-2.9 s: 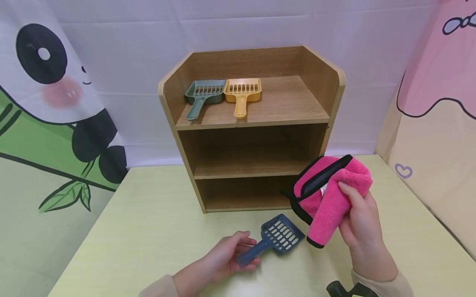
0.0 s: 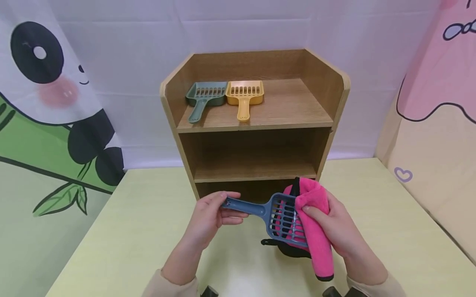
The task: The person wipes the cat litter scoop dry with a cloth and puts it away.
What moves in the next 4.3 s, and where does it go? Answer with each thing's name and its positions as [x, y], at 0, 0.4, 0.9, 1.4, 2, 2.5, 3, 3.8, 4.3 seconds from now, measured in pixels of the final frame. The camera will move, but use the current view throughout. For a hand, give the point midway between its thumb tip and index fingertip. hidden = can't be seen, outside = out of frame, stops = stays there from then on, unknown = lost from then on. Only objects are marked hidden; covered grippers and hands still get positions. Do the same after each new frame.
dark blue litter scoop: [276, 216] [275, 219] [269, 228] [269, 237] [274, 247] [270, 239] [275, 243] [269, 212] [282, 200]
pink cloth with black trim: [311, 224] [310, 224] [304, 234] [298, 238] [289, 232] [296, 227] [292, 228] [308, 223] [303, 218]
left hand: [229, 194] [240, 217] [243, 227] [245, 233] [251, 239] [247, 234] [252, 236] [240, 218] [257, 216]
right hand: [295, 194] [292, 198] [282, 213] [274, 222] [268, 227] [275, 223] [274, 224] [296, 193] [307, 187]

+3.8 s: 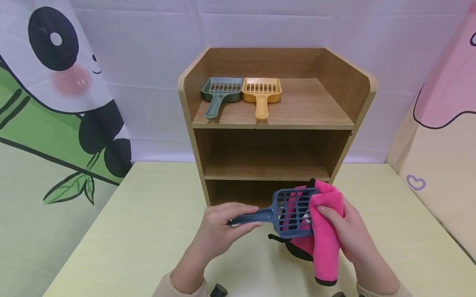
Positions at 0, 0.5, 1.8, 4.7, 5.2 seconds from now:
dark blue litter scoop: [283, 214] [296, 203] [303, 203] [293, 214] [299, 217]
pink cloth with black trim: [321, 227] [316, 222] [310, 224] hidden hidden
left hand: [253, 218] [270, 217] [282, 228] [258, 222] [261, 223]
right hand: [309, 195] [321, 191] [310, 197] unknown

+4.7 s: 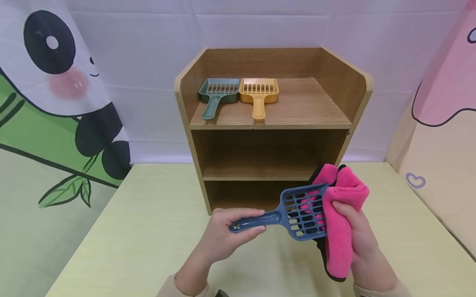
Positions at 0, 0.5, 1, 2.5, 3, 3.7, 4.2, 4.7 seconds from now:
dark blue litter scoop: [292, 214] [298, 218] [292, 213] [297, 204] [293, 207] [284, 216] [284, 226] [281, 222]
pink cloth with black trim: hidden hidden [338, 216] [310, 224] [334, 207] [326, 208] [300, 208] [301, 211]
left hand: [256, 223] [260, 224] [256, 221] [278, 223] [266, 219] [258, 221] [270, 232] [268, 223]

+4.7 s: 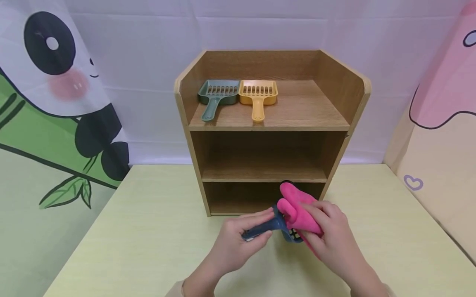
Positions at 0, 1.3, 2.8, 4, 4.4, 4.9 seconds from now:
dark blue litter scoop: [280, 224] [286, 230] [284, 223] [291, 235] [297, 244] [297, 241]
pink cloth with black trim: [300, 212] [300, 214] [305, 214] [304, 216] [310, 223] [320, 226]
left hand: [266, 225] [268, 226] [266, 226] [271, 231] [273, 234] [271, 236]

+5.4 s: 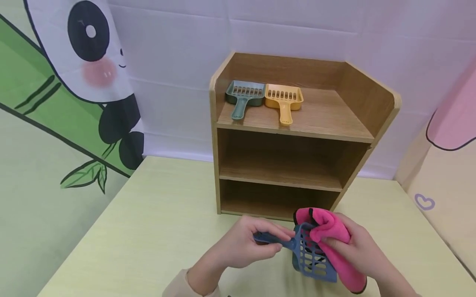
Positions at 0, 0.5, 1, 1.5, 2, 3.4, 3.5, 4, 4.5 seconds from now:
dark blue litter scoop: [303, 248] [301, 225] [307, 211] [307, 210] [305, 215] [316, 126] [316, 122] [316, 119] [315, 108]
pink cloth with black trim: [331, 239] [338, 231] [331, 226] [321, 226] [355, 205] [357, 208] [357, 208] [355, 207] [352, 209]
left hand: [278, 243] [279, 238] [287, 233] [299, 243] [287, 233] [319, 143] [322, 140] [320, 152] [330, 133]
right hand: [312, 225] [327, 210] [331, 197] [316, 204] [348, 194] [354, 193] stops

